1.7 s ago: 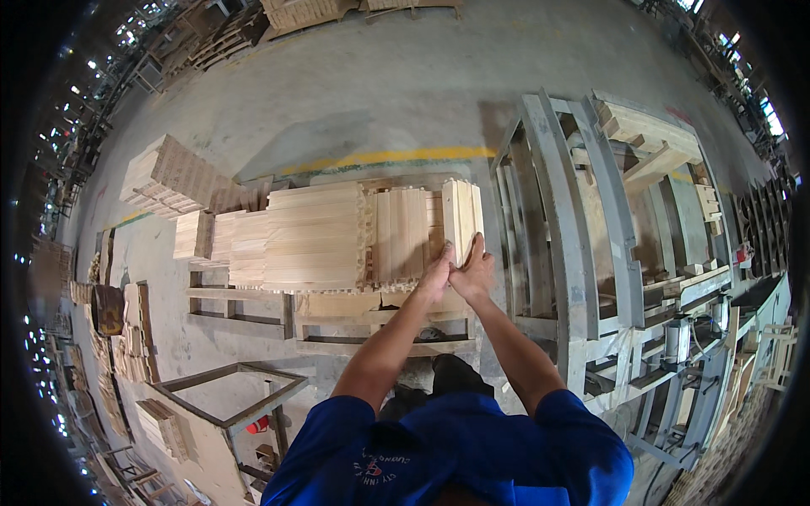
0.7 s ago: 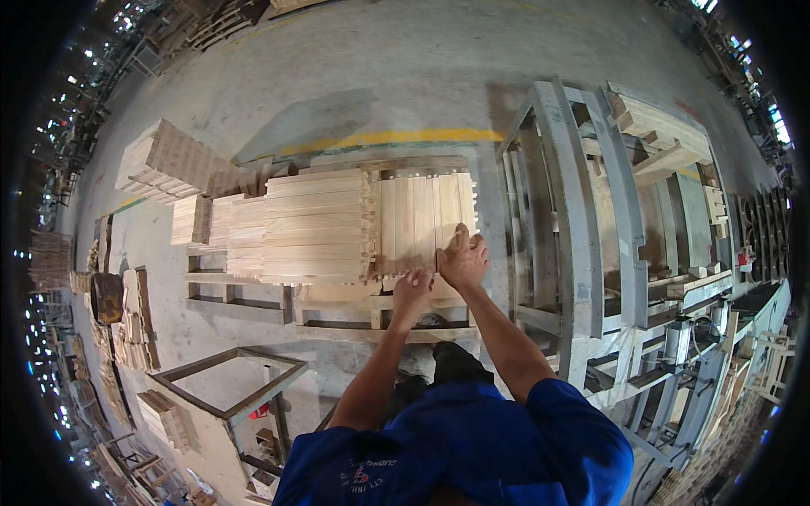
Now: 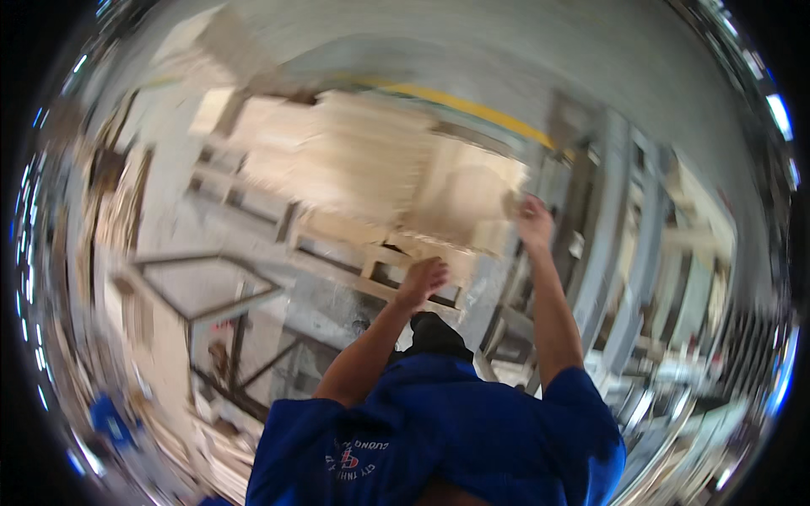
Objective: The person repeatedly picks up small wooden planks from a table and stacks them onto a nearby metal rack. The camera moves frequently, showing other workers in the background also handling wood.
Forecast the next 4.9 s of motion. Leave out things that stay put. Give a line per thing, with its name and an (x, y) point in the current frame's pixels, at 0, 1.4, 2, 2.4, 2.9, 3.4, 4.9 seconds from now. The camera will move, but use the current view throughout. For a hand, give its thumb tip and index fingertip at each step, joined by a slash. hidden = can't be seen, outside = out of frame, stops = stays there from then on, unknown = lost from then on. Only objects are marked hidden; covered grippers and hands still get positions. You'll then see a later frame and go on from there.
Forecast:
left hand: (436, 257)/(445, 259) (271, 462)/(267, 468) (265, 476)/(259, 480) (264, 482)/(262, 485) (267, 488)/(261, 490) (275, 502)/(276, 502) (271, 497)/(277, 495)
right hand: (518, 204)/(521, 193) (252, 462)/(254, 456) (245, 461)/(246, 450) (245, 465)/(246, 451) (245, 467)/(247, 461) (241, 466)/(238, 454) (254, 468)/(250, 456)

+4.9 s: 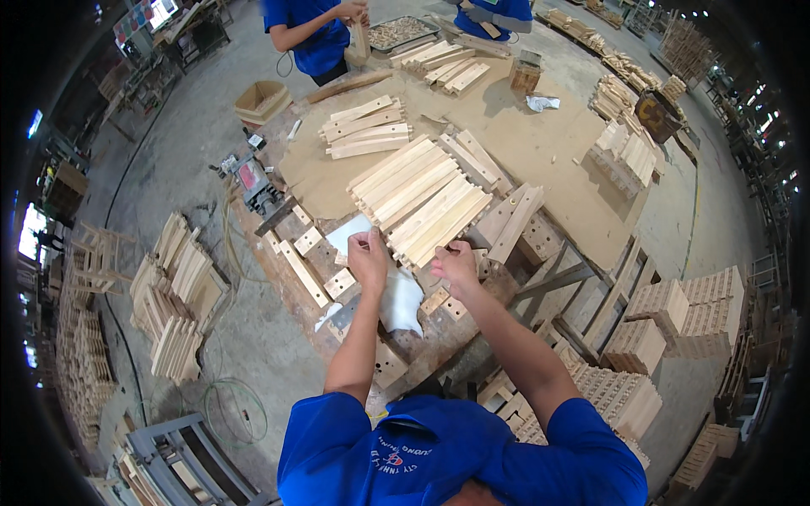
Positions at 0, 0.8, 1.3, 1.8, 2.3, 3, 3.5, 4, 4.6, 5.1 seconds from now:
bundle of pale wooden planks: (439, 221) (446, 215) (454, 217) (583, 369) outside outside stops
left hand: (377, 230)/(371, 235) (431, 257)/(416, 208) (445, 267)/(425, 212) (532, 389)/(576, 350) outside outside outside outside stops
right hand: (436, 246)/(446, 243) (454, 234)/(441, 239) (461, 237)/(443, 237) (567, 386)/(557, 361) outside outside outside outside outside outside

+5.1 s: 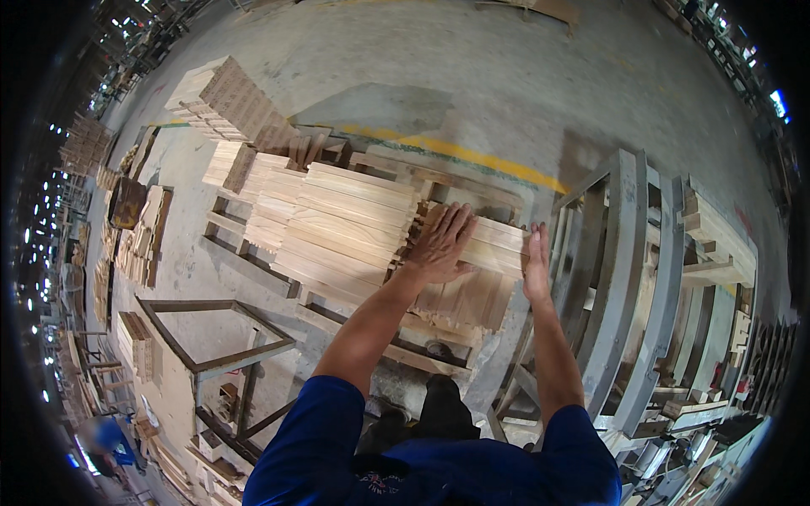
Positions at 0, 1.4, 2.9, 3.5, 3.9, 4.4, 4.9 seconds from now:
left hand: (475, 265)/(475, 214) (484, 268)/(485, 211) (472, 265)/(476, 212) (296, 414)/(270, 398) outside outside outside
right hand: (540, 232)/(537, 221) (532, 240)/(537, 227) (524, 247)/(528, 240) (403, 368)/(408, 349) (264, 459)/(251, 449) outside outside

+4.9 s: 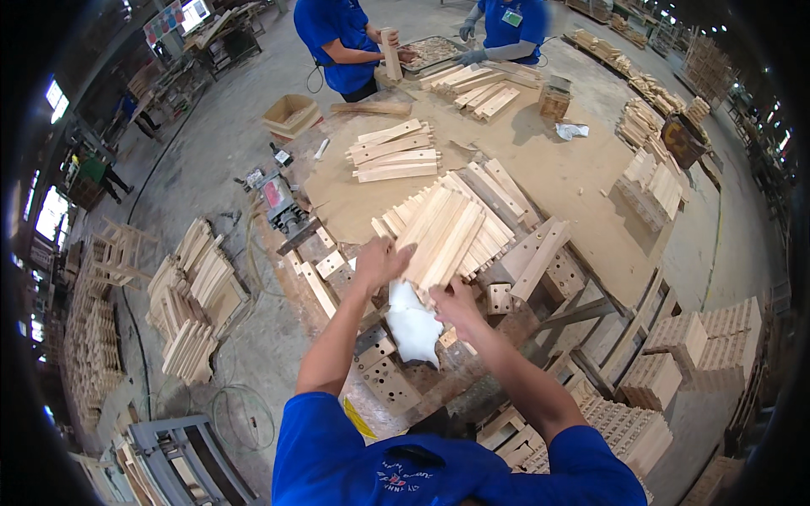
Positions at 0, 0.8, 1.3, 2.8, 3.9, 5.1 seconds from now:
wide bundle of pale wooden planks: (437, 238) (442, 251) (442, 261) outside outside outside
left hand: (414, 248)/(394, 256) (434, 268)/(427, 268) (432, 282)/(431, 274) outside outside outside
right hand: (431, 288)/(442, 278) (447, 286)/(449, 284) (443, 292)/(451, 284) outside outside outside

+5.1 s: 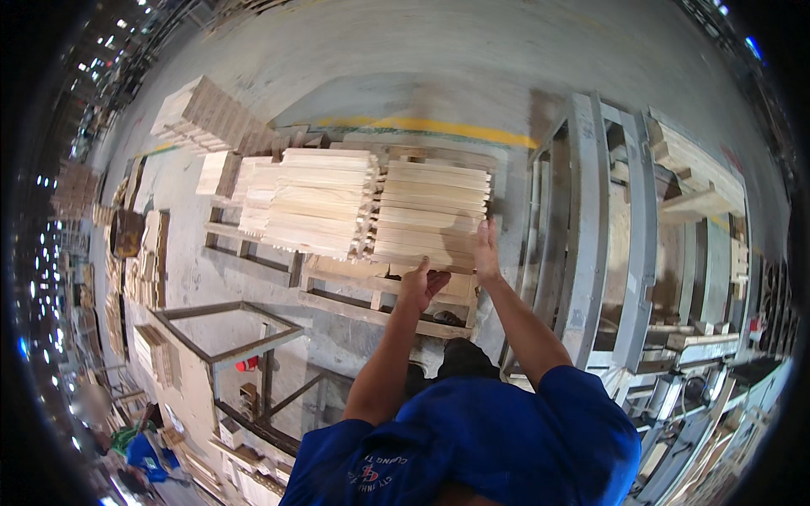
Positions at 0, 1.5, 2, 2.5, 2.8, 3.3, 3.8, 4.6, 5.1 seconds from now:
wide bundle of pale wooden planks: (428, 235) (408, 257) stops
left hand: (427, 253)/(437, 263) (354, 380)/(362, 383) (307, 468)/(309, 465) outside outside outside outside/(296, 505) outside/(299, 501) outside/(300, 505)
right hand: (481, 220)/(490, 219) (501, 262)/(493, 272) (360, 343)/(368, 344) (272, 440)/(275, 435) (279, 442)/(284, 437) (274, 424)/(279, 420) (264, 439)/(269, 435) (264, 452)/(268, 448) (247, 473)/(240, 468)

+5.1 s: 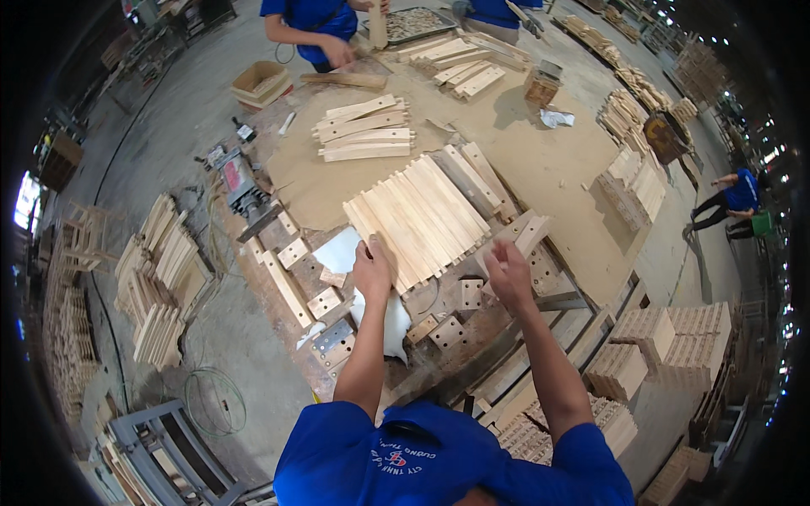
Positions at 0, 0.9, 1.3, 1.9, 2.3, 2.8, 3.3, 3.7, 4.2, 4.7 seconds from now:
wooden plank with drilled holes: (375, 247) (363, 229) (363, 229) hidden hidden hidden hidden hidden hidden hidden
narrow bundle of pale wooden planks: (452, 202) (440, 195) (436, 194) (430, 190) (432, 188) (439, 194) (566, 354) outside outside outside
right hand: (483, 258)/(491, 241) (457, 238)/(463, 194) (458, 246)/(460, 195) (448, 234)/(456, 185) (450, 232)/(456, 183) (448, 233)/(467, 190) (523, 384)/(570, 350) outside outside outside

